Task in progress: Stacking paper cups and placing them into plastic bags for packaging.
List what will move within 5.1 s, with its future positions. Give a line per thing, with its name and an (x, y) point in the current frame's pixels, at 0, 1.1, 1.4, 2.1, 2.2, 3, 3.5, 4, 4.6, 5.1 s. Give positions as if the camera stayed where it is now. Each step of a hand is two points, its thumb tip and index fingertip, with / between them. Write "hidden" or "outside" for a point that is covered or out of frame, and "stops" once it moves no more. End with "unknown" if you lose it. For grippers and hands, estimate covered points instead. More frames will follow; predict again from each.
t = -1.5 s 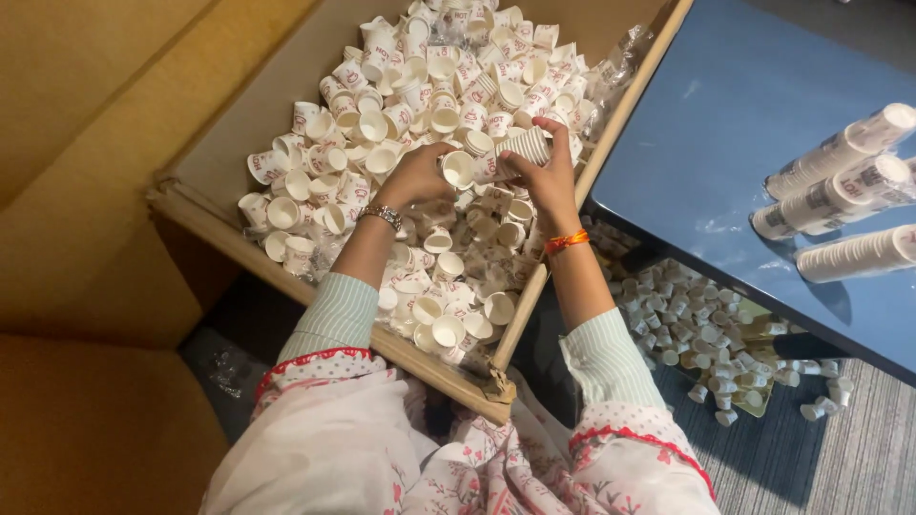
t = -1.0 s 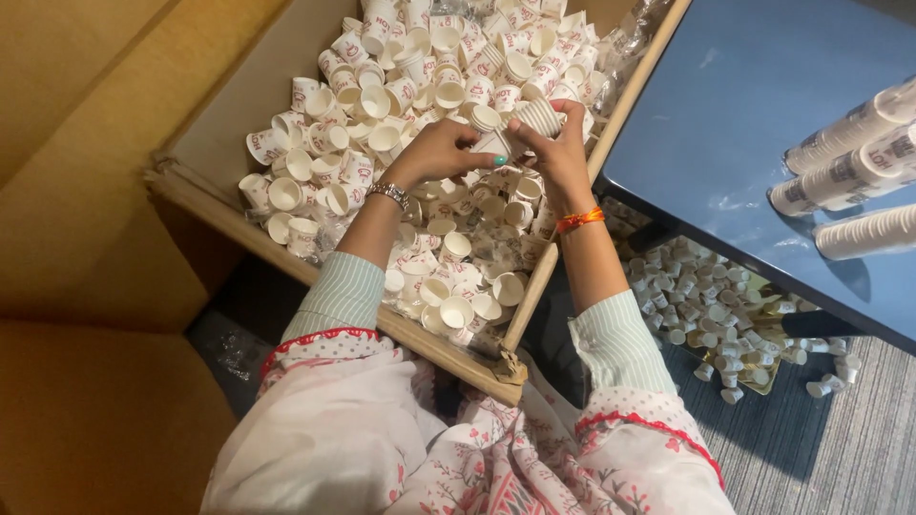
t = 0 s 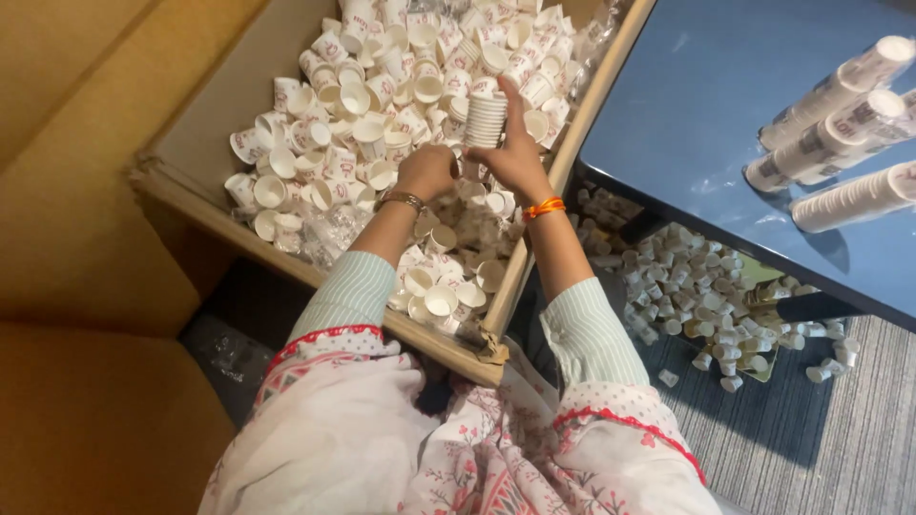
tall stack of paper cups: (485, 122) (504, 126) (690, 130) (701, 143) stops
white printed paper cup: hidden hidden hidden (505, 159) (504, 166) (742, 128) hidden hidden hidden hidden
short stack of paper cups: hidden hidden hidden hidden hidden hidden (472, 139) (492, 137) (513, 117) (509, 116)
left hand: (445, 178)/(448, 169) (477, 114)/(476, 103) (460, 191)/(460, 183) (501, 150)/(507, 140) (503, 140)/(520, 134) (468, 265)/(476, 251) (454, 119)/(453, 106) (429, 135)/(429, 112) (437, 93)/(437, 102) (452, 99)/(472, 114)
right hand: (468, 147)/(507, 71) (478, 153)/(496, 97) (641, 144)/(688, 126) (545, 163)/(559, 119) (496, 172)/(504, 123) (704, 135)/(761, 108) (463, 147)/(469, 123) (480, 140)/(493, 118) (492, 120)/(525, 100) (481, 129)/(500, 101)

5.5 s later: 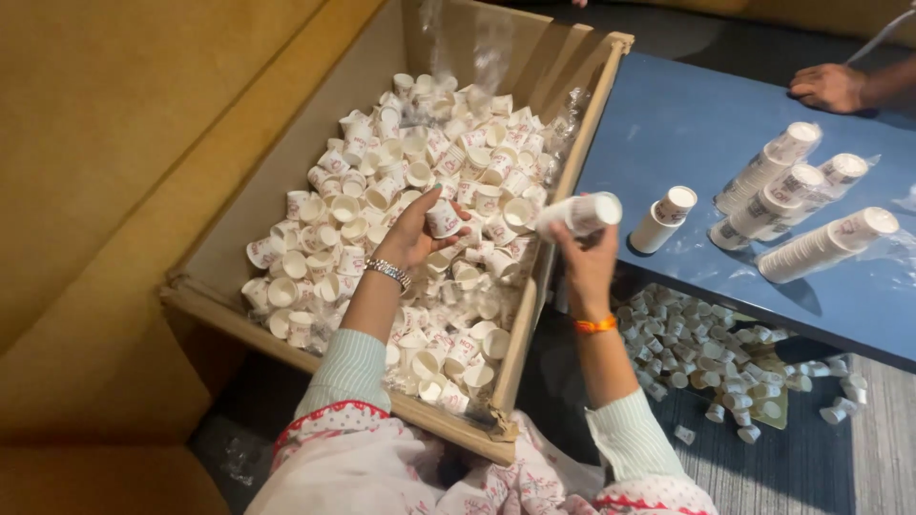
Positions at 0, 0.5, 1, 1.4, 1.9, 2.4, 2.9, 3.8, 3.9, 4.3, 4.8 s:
short stack of paper cups: (578, 216) (711, 183) (720, 170) hidden hidden hidden hidden hidden hidden hidden hidden
white printed paper cup: (444, 219) (438, 213) (441, 216) (502, 200) hidden hidden hidden hidden hidden hidden hidden
clear plastic sleeve bag: hidden hidden hidden hidden hidden (386, 179) (439, 212) (448, 250) (448, 247) (471, 243) (698, 130)
left hand: (439, 188)/(457, 205) (440, 187)/(447, 195) (446, 193)/(452, 195) (449, 217)/(438, 219) (383, 218)/(362, 199) (388, 177)/(382, 170) (426, 182)/(435, 180) (462, 227)/(460, 235) (455, 216)/(456, 223) (505, 210)/(514, 203) (670, 165)/(668, 180)
right hand: (555, 220)/(586, 193) (678, 189)/(710, 173) (697, 176)/(743, 150) (493, 215)/(512, 178) (452, 273)/(455, 253) (460, 246)/(469, 220) (463, 226)/(476, 190) (467, 230)/(469, 221) (474, 223)/(475, 220) (543, 212)/(541, 213) (731, 170)/(730, 173)

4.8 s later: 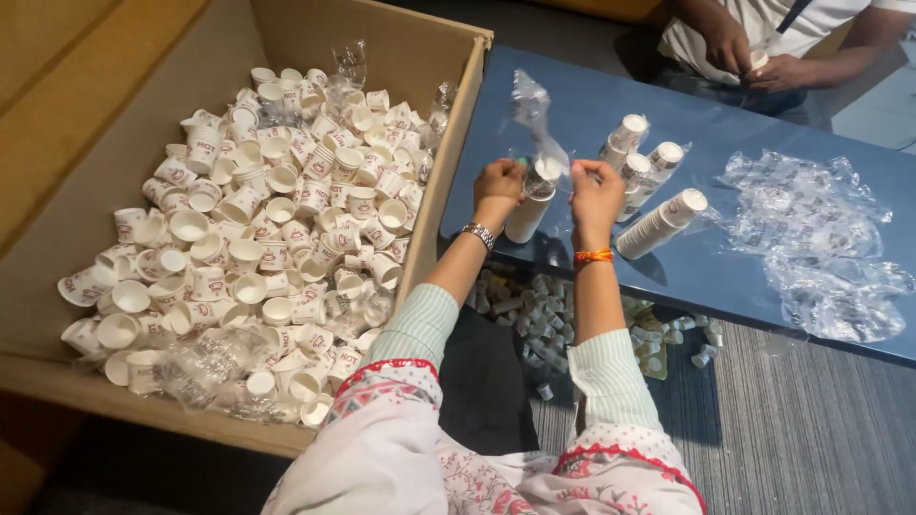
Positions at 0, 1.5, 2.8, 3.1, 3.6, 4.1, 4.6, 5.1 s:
tall stack of paper cups: (531, 205) (336, 302) (483, 193) (490, 189) stops
clear plastic sleeve bag: (537, 132) (313, 298) (479, 191) (493, 185) stops
stack of nested paper cups: hidden hidden hidden hidden hidden (331, 243) (330, 235) (311, 253)
left hand: (525, 164)/(527, 178) (345, 259)/(340, 260) (314, 244)/(316, 243) (324, 252)/(322, 252) (323, 318)/(317, 308) (308, 264)/(309, 233) (264, 276)/(252, 267) (297, 254)/(303, 257)
right hand: (576, 164)/(576, 166) (335, 236)/(334, 230) (489, 216)/(519, 207) (503, 217)/(534, 208) (301, 280)/(302, 271) (311, 253)/(312, 234) (310, 251)/(328, 217) (299, 285)/(285, 220)

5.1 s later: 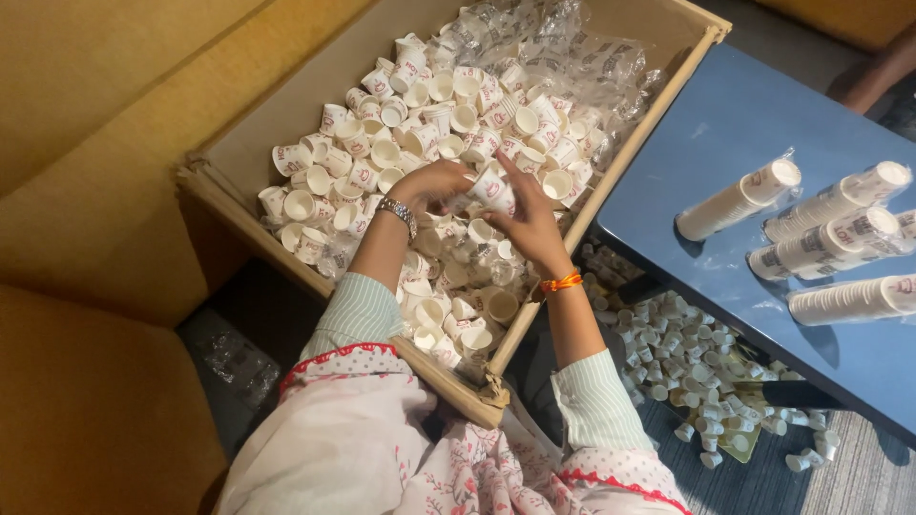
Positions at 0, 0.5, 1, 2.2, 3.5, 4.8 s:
stack of nested paper cups: (495, 192) (500, 186) (526, 192) (524, 188) hidden (509, 172)
left hand: (475, 186)/(476, 191) (493, 163)/(510, 153) (474, 215)/(495, 191) (493, 169)/(489, 164) (528, 204)/(517, 202) (529, 187)/(515, 154)
right hand: (482, 218)/(498, 153) (487, 202)/(513, 156) (507, 188)/(524, 172) (507, 189)/(531, 170) (486, 207)/(479, 198) (548, 213)/(554, 205)

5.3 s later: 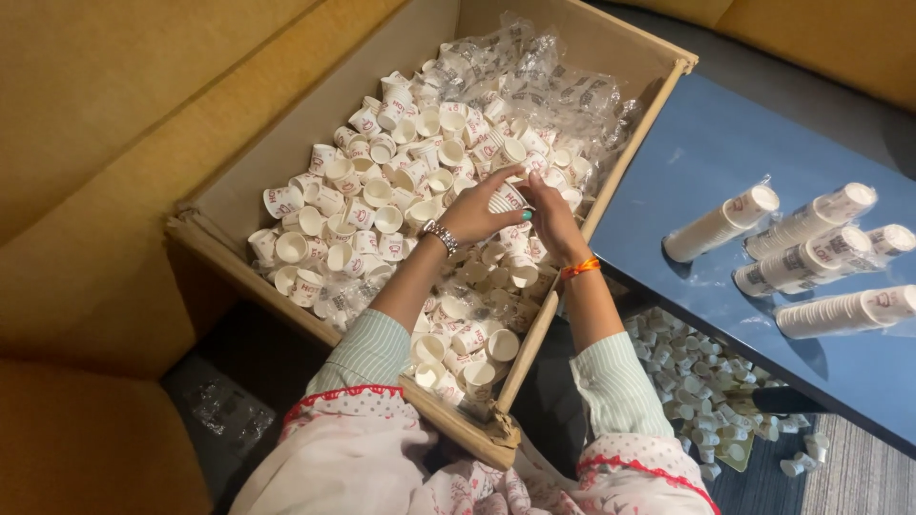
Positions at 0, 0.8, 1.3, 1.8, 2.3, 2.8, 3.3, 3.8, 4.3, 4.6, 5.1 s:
stack of nested paper cups: (505, 200) (495, 186) (488, 199) (494, 200) (500, 206) (496, 188) (489, 181) (510, 195) (494, 184) (496, 180) (513, 200)
left hand: (526, 213)/(514, 162) (513, 191)/(499, 165) (504, 183)/(492, 190) (511, 183)/(508, 192) (519, 187)/(508, 171) (508, 170)/(496, 165) (508, 174)/(488, 163) (524, 209)/(518, 175) (511, 185)/(492, 166) (511, 185)/(490, 165) (521, 218)/(509, 172)
right hand: (542, 171)/(514, 185) (525, 192)/(523, 189) (546, 211)/(548, 176) (548, 195)/(558, 173) (534, 181)/(522, 181) (501, 231)/(506, 218) (515, 216)/(516, 203) (518, 198)/(515, 201) (522, 285)/(516, 270) (524, 287)/(514, 272) (532, 179)/(537, 185)

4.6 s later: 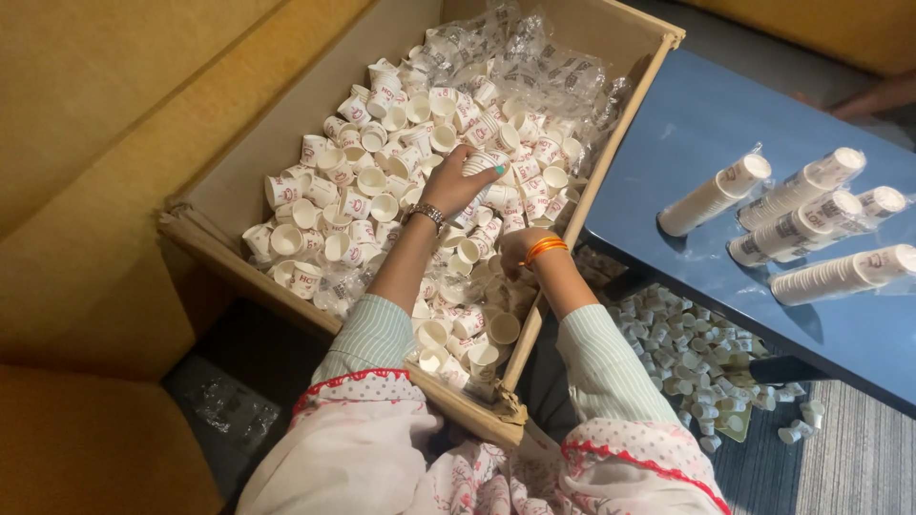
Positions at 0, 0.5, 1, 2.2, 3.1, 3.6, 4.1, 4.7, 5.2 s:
stack of nested paper cups: (481, 167) (499, 187) (489, 172) (481, 143) (500, 167) (495, 165) (503, 184) (488, 160) (490, 162)
left hand: (496, 172)/(474, 152) (508, 206)/(494, 159) (507, 190)/(490, 152) (499, 160)/(471, 121) (503, 197)/(498, 132) (504, 190)/(488, 134) (501, 220)/(502, 155) (499, 185)/(477, 131) (500, 186)/(477, 134)
right hand: (515, 275)/(504, 260) (518, 165)/(523, 171) (504, 203)/(502, 203) (491, 239)/(487, 219) (527, 156)/(515, 159) (528, 231)/(531, 226) (519, 177)/(515, 158) (510, 260)/(505, 254) (506, 265)/(509, 259)

